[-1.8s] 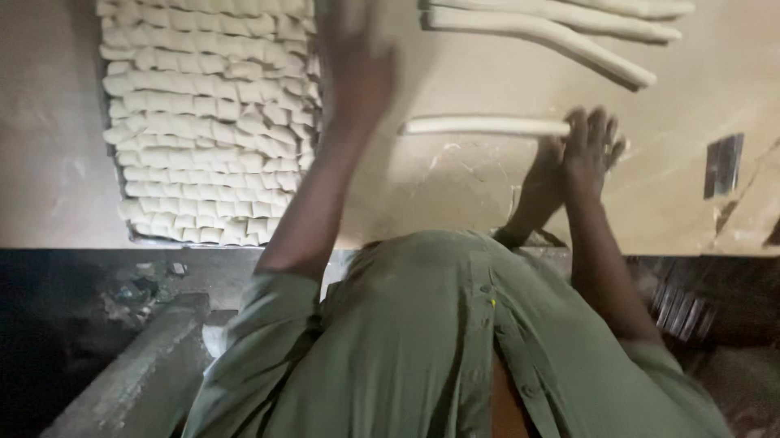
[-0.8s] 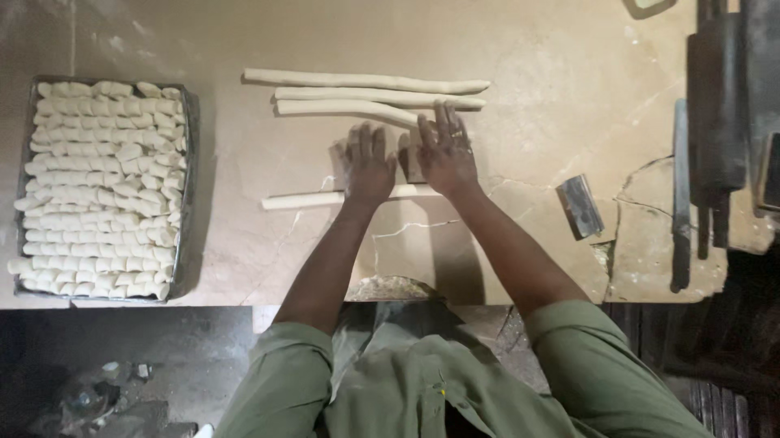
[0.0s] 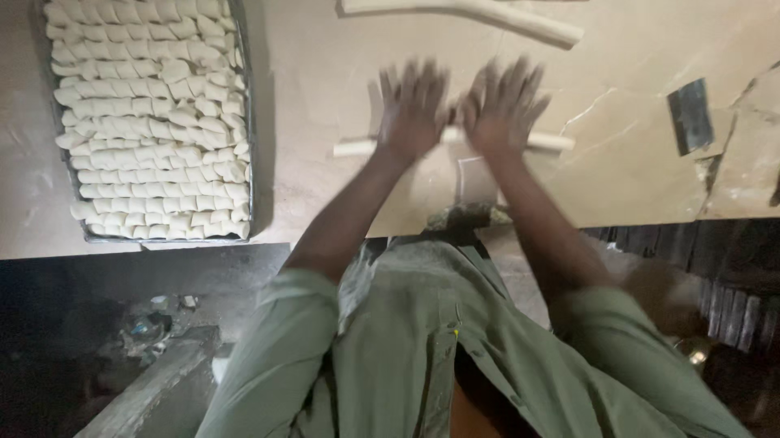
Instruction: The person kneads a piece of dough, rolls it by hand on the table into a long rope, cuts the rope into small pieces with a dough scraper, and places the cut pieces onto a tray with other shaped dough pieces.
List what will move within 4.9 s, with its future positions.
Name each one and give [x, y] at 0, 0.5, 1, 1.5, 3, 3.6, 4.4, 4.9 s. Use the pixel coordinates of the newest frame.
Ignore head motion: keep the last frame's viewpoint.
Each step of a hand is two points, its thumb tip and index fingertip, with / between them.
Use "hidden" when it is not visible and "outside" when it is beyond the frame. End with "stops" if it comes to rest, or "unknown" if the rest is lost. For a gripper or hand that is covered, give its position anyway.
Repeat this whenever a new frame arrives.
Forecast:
dough rope: [453, 137] [452, 206] [448, 132] [423, 190] [461, 171] [459, 170] [448, 170] [438, 170]
metal dough scraper: [690, 117] [690, 117] [690, 117] [690, 117] [397, 164] [426, 173] [490, 169] [523, 174]
left hand: [451, 117]/[445, 72] [404, 227]/[408, 197] [370, 105]/[347, 64] [417, 211]/[397, 176] [366, 180]/[368, 157] [404, 183]/[406, 156] [457, 187]/[459, 161] [489, 189]/[492, 163]
right hand: [462, 96]/[495, 56] [496, 225]/[509, 195] [522, 117]/[547, 82] [618, 163]/[653, 144] [403, 189]/[411, 151] [441, 190]/[448, 154] [490, 189]/[505, 156] [520, 193]/[533, 164]

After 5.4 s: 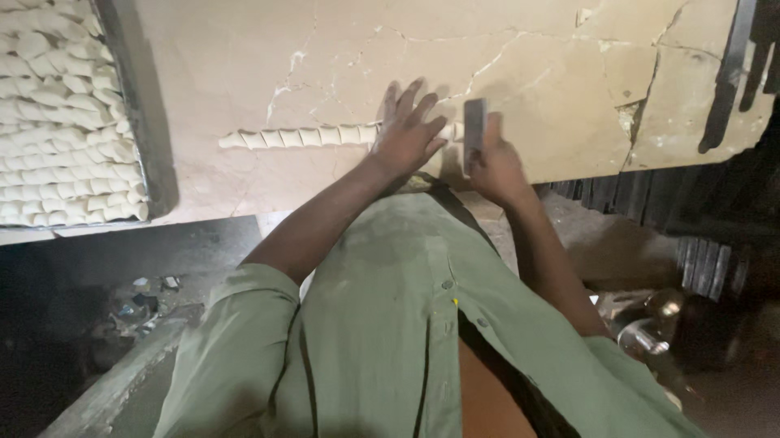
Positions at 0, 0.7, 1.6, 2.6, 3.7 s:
dough rope: [351, 134] [355, 135] [365, 142] [102, 149] hidden
metal dough scraper: [474, 134] [529, 121] [542, 116] stops
small dough piece: hidden hidden [520, 9] hidden [486, 23]
left hand: [445, 147]/[447, 121] [486, 145]/[491, 121] [228, 79]/[218, 62] [105, 164]/[74, 127] [425, 160]/[424, 116]
right hand: [470, 151]/[486, 123] [526, 135]/[546, 132] [510, 19]/[521, 1] [147, 165]/[119, 133] [439, 148]/[446, 128]

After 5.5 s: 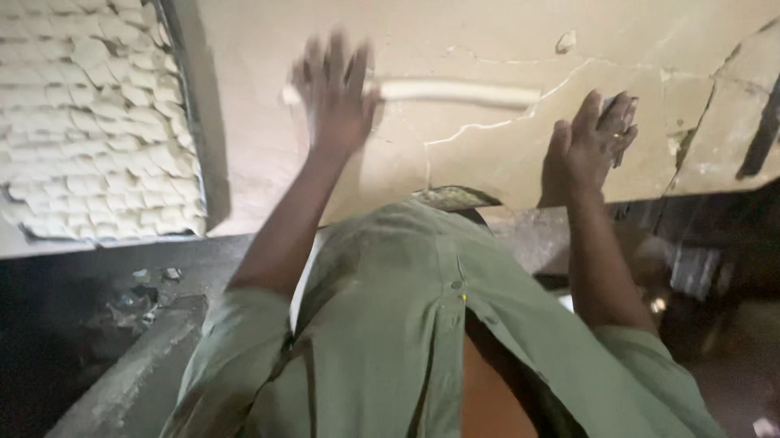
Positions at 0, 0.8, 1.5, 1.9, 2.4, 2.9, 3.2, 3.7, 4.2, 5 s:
dough rope: [412, 91] [409, 88] [409, 93] [416, 168] [413, 111] [414, 160] [426, 93] [418, 153] [422, 146] [408, 152]
metal dough scraper: [619, 128] [619, 128] [619, 128] [619, 128] [619, 128] [619, 128] [619, 128] [619, 128] [495, 126] [342, 141]
left hand: [376, 92]/[364, 43] [418, 67]/[401, 23] [369, 67]/[360, 13] [352, 199]/[355, 169] [311, 97]/[280, 53] [375, 174]/[335, 148] [372, 48]/[312, 5] [380, 181]/[363, 147] [313, 154]/[308, 133] [320, 159]/[317, 135]
right hand: [559, 128]/[595, 99] [467, 75]/[472, 36] [460, 34]/[480, 24] [487, 182]/[505, 150] [493, 83]/[516, 37] [482, 172]/[515, 129] [505, 31]/outside [539, 151]/[571, 116] [475, 144]/[492, 129] [355, 166]/[358, 128]

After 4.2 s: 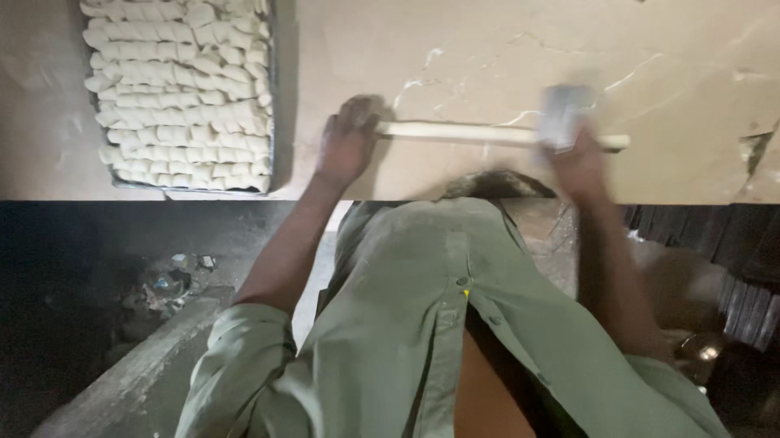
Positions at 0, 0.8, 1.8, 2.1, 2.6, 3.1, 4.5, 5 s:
metal dough scraper: [564, 117] [410, 122] [487, 129] [518, 135] [559, 142] [592, 149] [653, 151] [653, 151]
small dough piece: [643, 10] [643, 10] [643, 10] [643, 10] hidden hidden outside [664, 46]
small dough piece: hidden hidden hidden hidden hidden hidden [691, 80] [694, 28]
left hand: [379, 136]/[377, 116] [384, 142]/[385, 118] [449, 146]/[455, 119] [469, 146]/[472, 123] [505, 153]/[510, 125] [535, 158]/[538, 135] [633, 32]/outside [630, 76]/[629, 71]
right hand: [539, 138]/[558, 123] [416, 151]/[425, 114] [485, 156]/[499, 119] [507, 159]/[518, 125] [538, 157]/[559, 129] [570, 164]/[591, 140] [660, 85]/[668, 76] [669, 78]/[690, 58]

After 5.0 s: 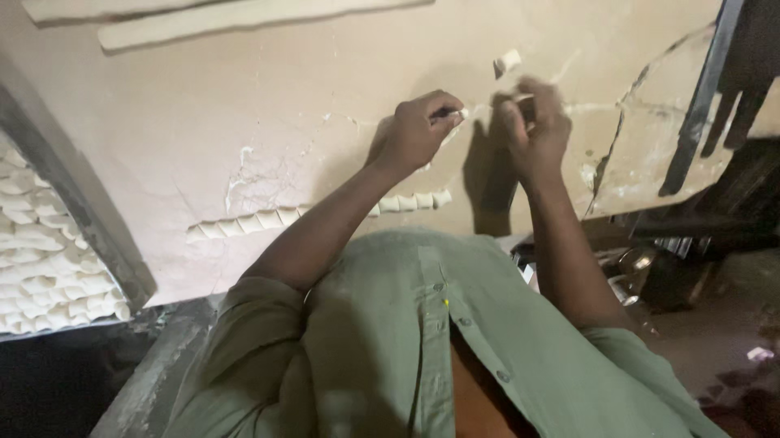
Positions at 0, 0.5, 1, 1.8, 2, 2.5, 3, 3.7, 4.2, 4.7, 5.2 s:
dough rope: [317, 214] [317, 214] [317, 214] [317, 214] [317, 214] [317, 214] [300, 214] [27, 299] hidden hidden hidden
small dough piece: [461, 114] [456, 147] hidden hidden hidden hidden hidden hidden hidden hidden hidden
left hand: [458, 118]/[459, 109] [443, 139]/[447, 137] [492, 79]/[497, 46] [497, 75]/[497, 49] [475, 24]/outside [133, 157]/[130, 146] [271, 217]/[250, 188] [60, 286]/[8, 260] [70, 267]/[25, 238] [414, 208]/[412, 178] [147, 277]/[129, 255]
right hand: [503, 107]/[519, 82] [461, 148]/[466, 126] [518, 93]/[519, 85] [500, 65]/[504, 46] [517, 26]/[516, 0] [490, 34]/outside [301, 216]/[294, 180] [123, 299]/[81, 271] [184, 266]/[169, 238] [433, 199]/[421, 176] [162, 275]/[138, 267]

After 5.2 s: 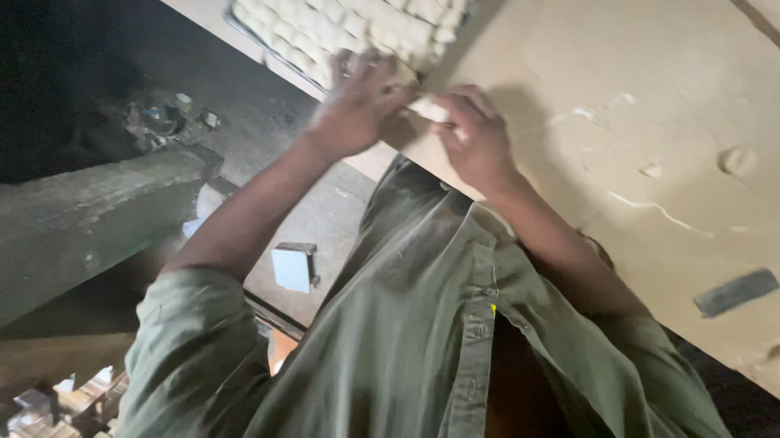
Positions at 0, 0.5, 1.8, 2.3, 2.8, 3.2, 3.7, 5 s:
dough rope: [766, 27] [766, 27] [682, 121] [596, 197] [643, 140] [579, 217] [608, 172] [585, 198]
left hand: [405, 118]/[418, 87] [364, 78]/[363, 28] [775, 121]/outside [573, 255]/[604, 226] [664, 106]/[688, 63] [527, 220]/[556, 196] [585, 136]/[626, 105] [532, 188]/[551, 145]
right hand: [443, 130]/[442, 106] [694, 134]/[746, 129] [745, 253]/[777, 244] [633, 257]/[678, 238] [726, 140]/[732, 140] [552, 225]/[591, 209] [665, 166]/[713, 153] [624, 277]/[671, 263]

